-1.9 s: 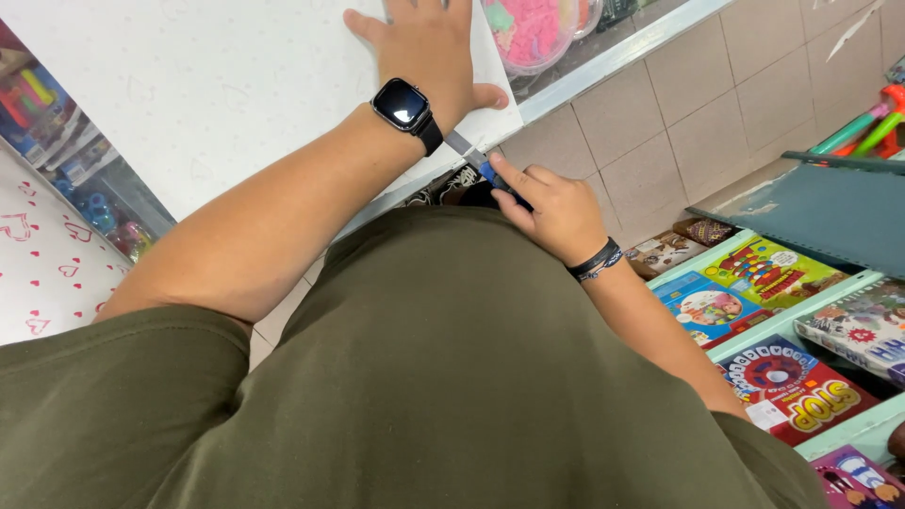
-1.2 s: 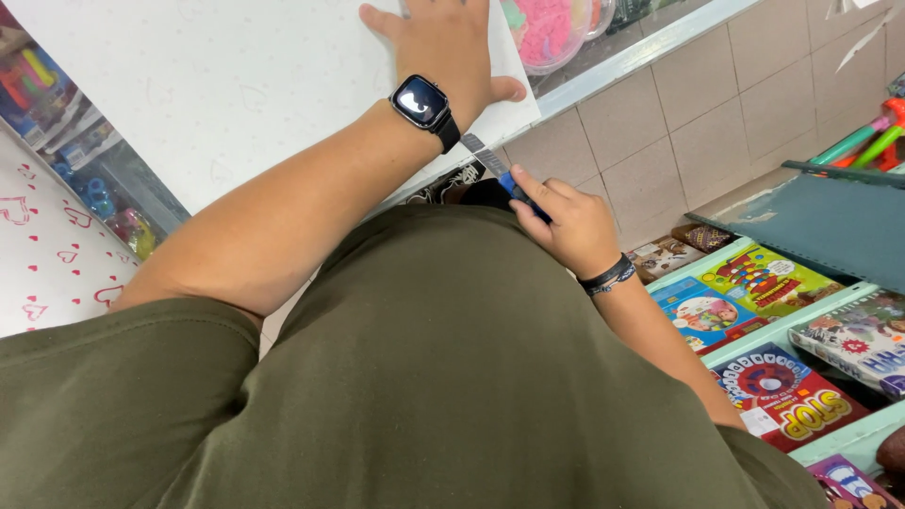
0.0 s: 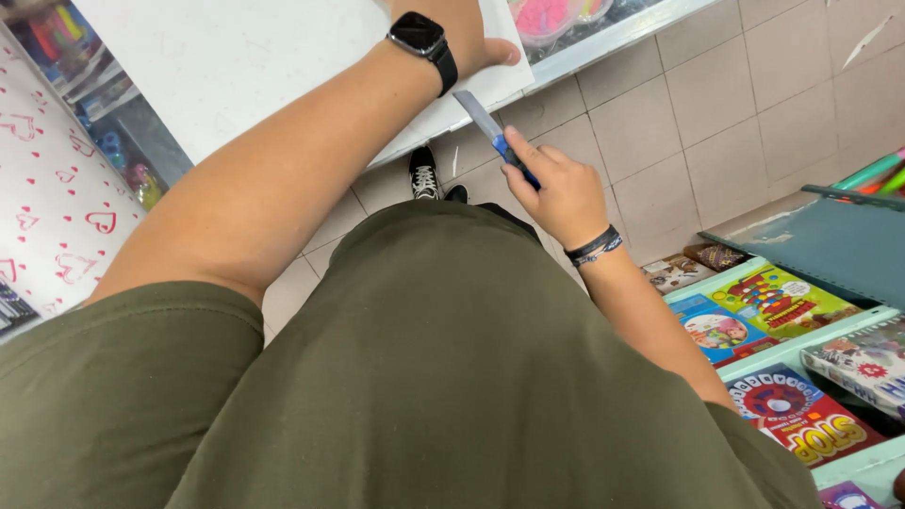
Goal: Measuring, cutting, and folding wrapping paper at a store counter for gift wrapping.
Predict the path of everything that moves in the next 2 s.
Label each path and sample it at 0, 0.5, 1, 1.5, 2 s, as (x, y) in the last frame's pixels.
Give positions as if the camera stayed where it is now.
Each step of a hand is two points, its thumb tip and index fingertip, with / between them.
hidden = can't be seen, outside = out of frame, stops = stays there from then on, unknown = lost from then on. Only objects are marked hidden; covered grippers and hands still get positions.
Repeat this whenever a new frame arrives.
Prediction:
large white wrapping paper sheet: (262, 49) (269, 62) (277, 76) (248, 64) (226, 24)
blue utility knife: (505, 147) (534, 209) (527, 196) (483, 163) (488, 156)
right hand: (512, 167)/(509, 133) (536, 225)/(532, 194) (531, 210)/(525, 180) (492, 178)/(481, 144) (493, 174)/(488, 136)

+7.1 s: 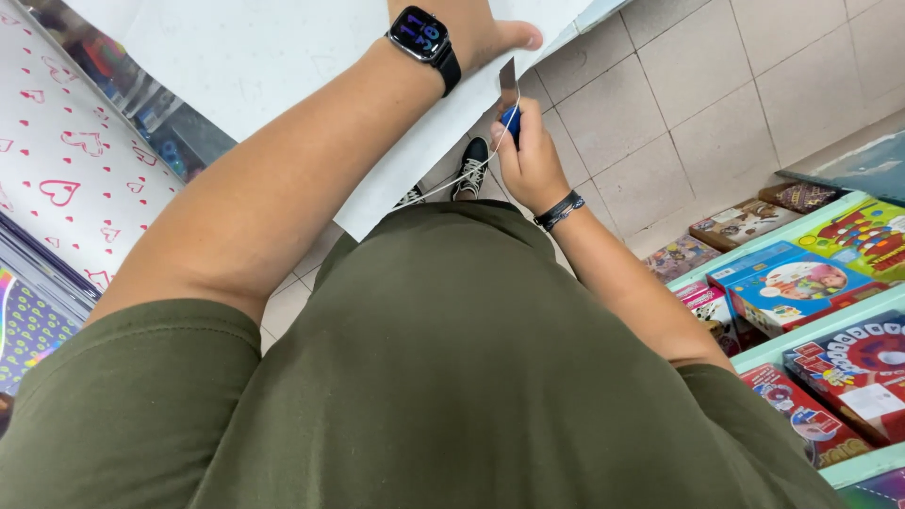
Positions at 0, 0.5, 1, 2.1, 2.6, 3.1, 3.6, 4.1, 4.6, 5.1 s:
large white wrapping paper sheet: (276, 49) (275, 40) (273, 31) (272, 28) (271, 28) (273, 28) (301, 18) (298, 27) (303, 41) (299, 41)
blue utility knife: (511, 119) (508, 115) (502, 114) (509, 109) (508, 116) (514, 144) (573, 150) (575, 84) (576, 78) (586, 90)
right hand: (500, 128)/(502, 113) (497, 122)/(499, 104) (491, 120)/(494, 112) (496, 114)/(506, 116) (498, 122)/(496, 106) (505, 151)/(501, 140) (565, 151)/(567, 147) (580, 81)/(539, 68) (579, 76)/(536, 65) (581, 90)/(548, 80)

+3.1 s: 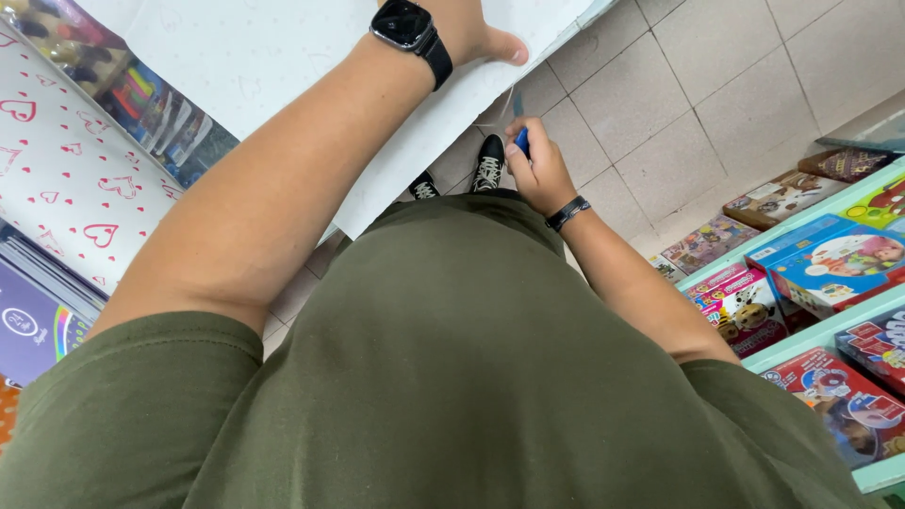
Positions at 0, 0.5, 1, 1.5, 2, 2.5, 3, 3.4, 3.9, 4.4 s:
large white wrapping paper sheet: (276, 49) (300, 37) (298, 46) (304, 59) (299, 60) (303, 57) (301, 59) (305, 61) (305, 62) (304, 30)
blue utility knife: (522, 139) (583, 139) (578, 72) (579, 64) (591, 76) (575, 74) (576, 74) (582, 72) (590, 68) (714, 17)
left hand: (527, 54)/(460, 22) (517, 57)/outside (505, 41)/outside (504, 43)/outside (503, 46)/outside (510, 54)/outside (507, 61)/outside (505, 62)/outside (506, 57)/outside outside
right hand: (512, 146)/(508, 136) (574, 141)/(576, 137) (583, 68)/(538, 61) (582, 63)/(535, 57) (585, 77)/(549, 72) (574, 78)/(538, 63) (584, 75)/(535, 69) (586, 73)/(535, 69) (589, 68)/(561, 55) outside

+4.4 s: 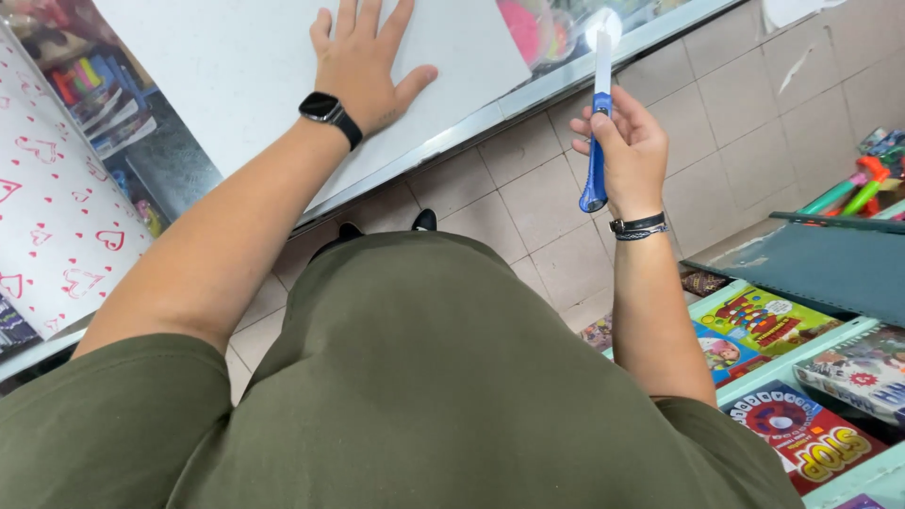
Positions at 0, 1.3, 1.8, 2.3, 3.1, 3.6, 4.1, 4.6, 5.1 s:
large white wrapping paper sheet: (283, 64) outside outside outside outside outside outside outside outside
blue utility knife: (598, 134) (641, 140) (619, 147) outside outside stops
left hand: (433, 68)/(410, 1) (405, 113)/(379, 6) (378, 105)/(358, 22) (410, 106)/(365, 37) (327, 51)/outside (444, 69)/(442, 40) (465, 56)/(459, 25) (474, 36)/(453, 14) (467, 43)/(452, 22)
right hand: (598, 117)/(613, 87) (683, 123)/(650, 136) (627, 149)/(629, 127) outside (513, 188)/(516, 170) (501, 240)/(500, 234) (675, 63)/(664, 58) outside outside

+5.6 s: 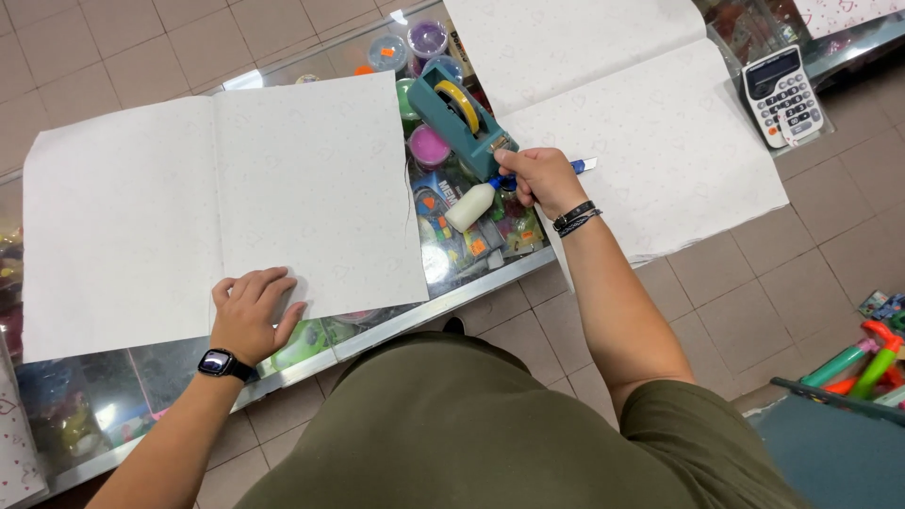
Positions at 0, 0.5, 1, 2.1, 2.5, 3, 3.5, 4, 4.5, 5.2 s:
large white wrapping paper sheet: (219, 212) (220, 210) (212, 212) (175, 190) (169, 176) (134, 181) (148, 182) (152, 182) (216, 234) (244, 269)
piece of clear tape: (493, 143) (495, 151) (526, 159) (372, 264) (309, 288) (278, 284) (326, 275) (328, 297) (358, 283) (324, 278)
left hand: (302, 301)/(292, 284) (301, 304)/(291, 285) (297, 303)/(290, 283) (316, 309)/(327, 261) (265, 327)/(287, 292) (267, 301)/(280, 297) (278, 314)/(282, 318) (279, 323)/(279, 326) (294, 319)/(301, 310) (294, 321)/(293, 316)
right hand: (501, 156)/(502, 171) (496, 157)/(507, 174) (531, 154)/(543, 181) (397, 293)/(382, 266) (328, 327)/(318, 292) (291, 321)/(285, 287) (333, 299)/(329, 273) (327, 303)/(327, 299) (359, 292)/(357, 295) (327, 296)/(315, 267)

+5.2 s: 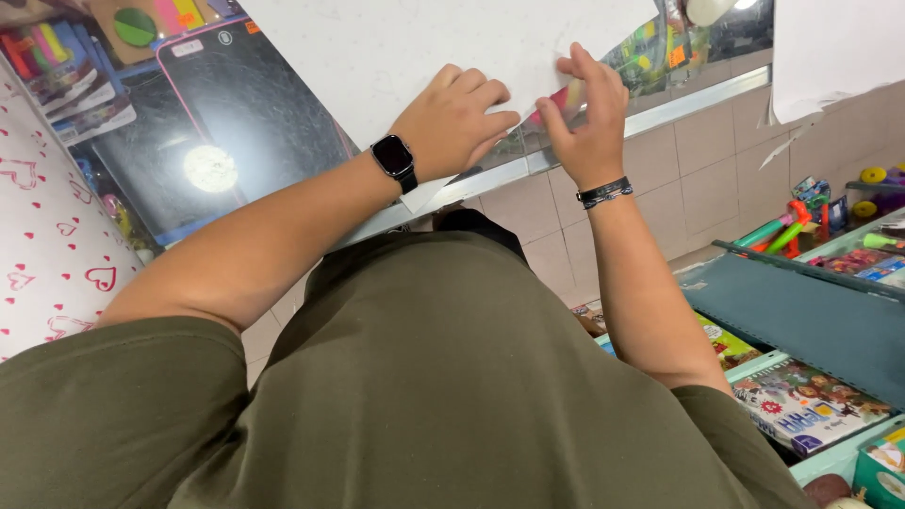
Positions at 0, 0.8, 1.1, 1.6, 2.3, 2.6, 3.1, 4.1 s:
large white wrapping paper sheet: (438, 42) outside (466, 27) (441, 65) (398, 97) (388, 98) (390, 97) (396, 96)
piece of clear tape: (564, 71) (564, 78) (564, 80) (548, 106) (501, 124) (490, 125) (487, 130) (483, 141)
left hand: (500, 129)/(504, 122) (550, 135)/(548, 140) (507, 137)/(488, 126) (492, 152)/(504, 144) (441, 178)/(465, 172) stops
right hand: (547, 100)/(569, 51) (564, 93)/(568, 100) (541, 104)/(569, 68) (563, 106)/(559, 104) (516, 127)/(514, 123) (503, 152)/(507, 110) (504, 165)/(504, 125) (477, 147)/(489, 157)

